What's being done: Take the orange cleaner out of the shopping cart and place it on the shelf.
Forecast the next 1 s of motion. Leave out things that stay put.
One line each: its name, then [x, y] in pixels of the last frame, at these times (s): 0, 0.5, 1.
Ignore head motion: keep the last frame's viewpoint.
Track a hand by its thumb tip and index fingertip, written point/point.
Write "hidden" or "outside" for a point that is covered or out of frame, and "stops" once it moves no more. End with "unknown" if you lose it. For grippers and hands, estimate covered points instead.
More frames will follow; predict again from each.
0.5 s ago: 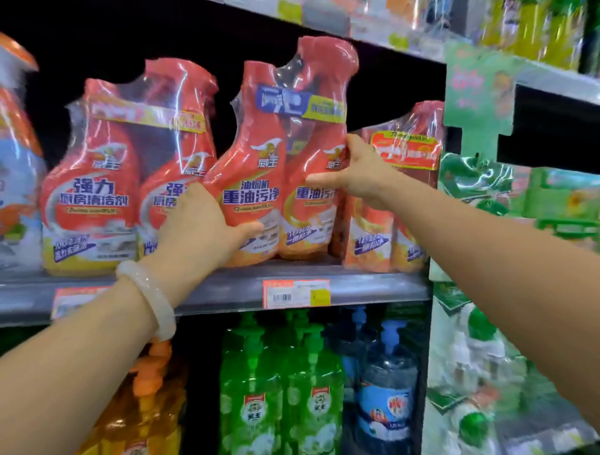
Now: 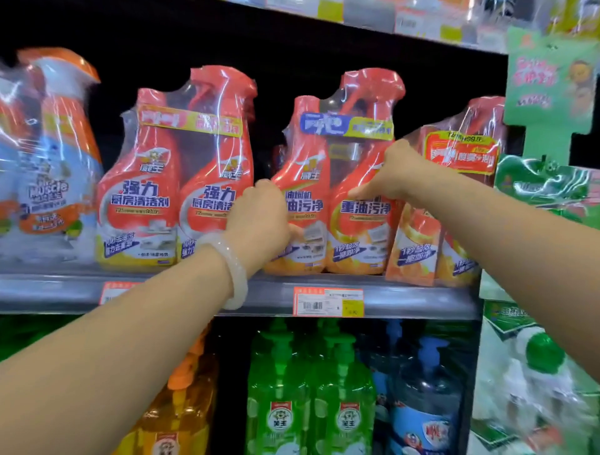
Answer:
left hand: [307, 231]/[268, 203] [297, 240]/[264, 193] [297, 244]/[258, 203]
right hand: [344, 198]/[374, 182] [352, 212]/[379, 177] [345, 214]/[397, 149]

